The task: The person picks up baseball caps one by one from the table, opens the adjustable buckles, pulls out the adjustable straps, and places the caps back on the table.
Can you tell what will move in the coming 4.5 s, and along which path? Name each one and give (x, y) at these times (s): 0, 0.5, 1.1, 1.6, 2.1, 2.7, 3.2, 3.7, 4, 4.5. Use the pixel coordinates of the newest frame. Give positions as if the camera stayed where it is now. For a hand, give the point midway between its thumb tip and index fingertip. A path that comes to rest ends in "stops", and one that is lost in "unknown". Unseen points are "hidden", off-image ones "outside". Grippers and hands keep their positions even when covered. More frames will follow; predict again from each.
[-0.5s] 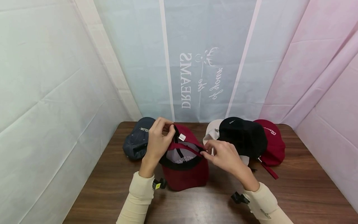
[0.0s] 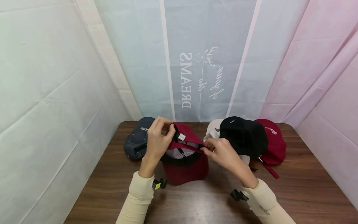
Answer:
red Colorado baseball cap: (185, 154) (185, 138) (185, 127) (187, 130) (186, 136) stops
left hand: (175, 125) (176, 124) (181, 126) (187, 134) (190, 143) (192, 151) (193, 154) (191, 155) (188, 154) (180, 152)
right hand: (206, 150) (207, 139) (208, 131) (209, 130) (211, 135) (209, 137) (209, 137) (209, 136) (207, 137) (201, 140)

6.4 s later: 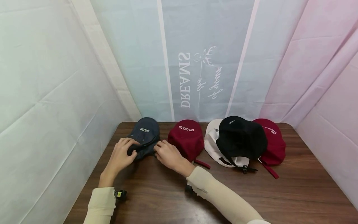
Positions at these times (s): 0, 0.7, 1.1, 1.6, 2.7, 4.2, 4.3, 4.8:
blue-gray baseball cap: (143, 139) (143, 140) (144, 141) (145, 142) (148, 145) (164, 149) (166, 149) (174, 149)
left hand: (138, 149) (137, 148) (138, 147) (139, 145) (144, 134) (158, 126) (160, 126) (167, 126)
right hand: (156, 154) (150, 155) (152, 155) (153, 154) (160, 148) (180, 143) (182, 142) (191, 138)

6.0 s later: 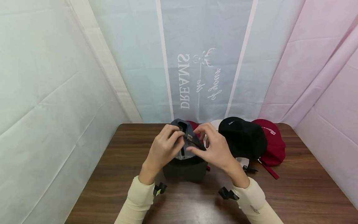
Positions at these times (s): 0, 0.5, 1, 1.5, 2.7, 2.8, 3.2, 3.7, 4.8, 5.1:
blue-gray baseball cap: (185, 154) (193, 163) (195, 169) (195, 169) (195, 168) (195, 168) (196, 170) (198, 171) stops
left hand: (184, 136) (190, 140) (200, 142) (203, 142) (197, 140) (198, 140) stops
right hand: (195, 141) (200, 143) (202, 142) (203, 140) (200, 141) (200, 141) (202, 143) (204, 145) (210, 144) (206, 141)

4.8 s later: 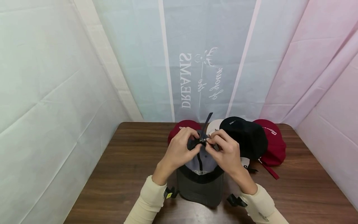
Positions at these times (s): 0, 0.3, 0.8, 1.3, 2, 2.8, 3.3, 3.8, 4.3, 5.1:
blue-gray baseball cap: (200, 170) (201, 171) (200, 171) (200, 173) (199, 173) (199, 176) stops
left hand: (202, 142) (201, 142) (200, 143) (198, 143) (190, 142) (203, 142) (201, 141) (200, 141) (197, 140) (199, 147)

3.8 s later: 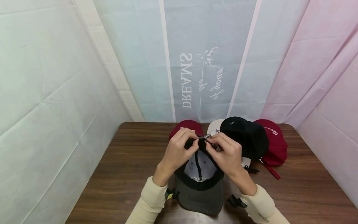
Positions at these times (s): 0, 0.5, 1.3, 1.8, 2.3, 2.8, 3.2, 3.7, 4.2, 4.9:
blue-gray baseball cap: (199, 177) (199, 176) (198, 177) (199, 176) (199, 177) (198, 177) (196, 173) (192, 168) (188, 164) (189, 161)
left hand: (200, 140) (198, 139) (199, 146) (199, 144) (200, 143) (196, 140) (192, 136) (186, 132) (180, 129) (180, 129)
right hand: (211, 142) (214, 141) (214, 138) (213, 140) (211, 142) (210, 143) (209, 145) (208, 150) (209, 157) (213, 163)

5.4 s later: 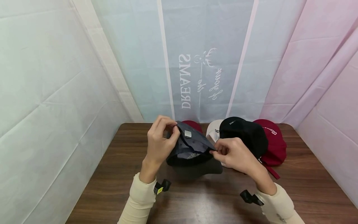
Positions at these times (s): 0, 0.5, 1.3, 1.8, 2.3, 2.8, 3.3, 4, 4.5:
blue-gray baseball cap: (191, 150) (194, 136) (193, 125) (193, 117) (193, 118) (197, 124) (199, 125) (203, 136) (203, 137)
left hand: (178, 126) (178, 123) (185, 122) (188, 121) (194, 123) (200, 128) (203, 133) (212, 147) (209, 150)
right hand: (218, 155) (222, 143) (222, 127) (222, 120) (220, 117) (219, 117) (223, 119) (225, 126) (225, 129)

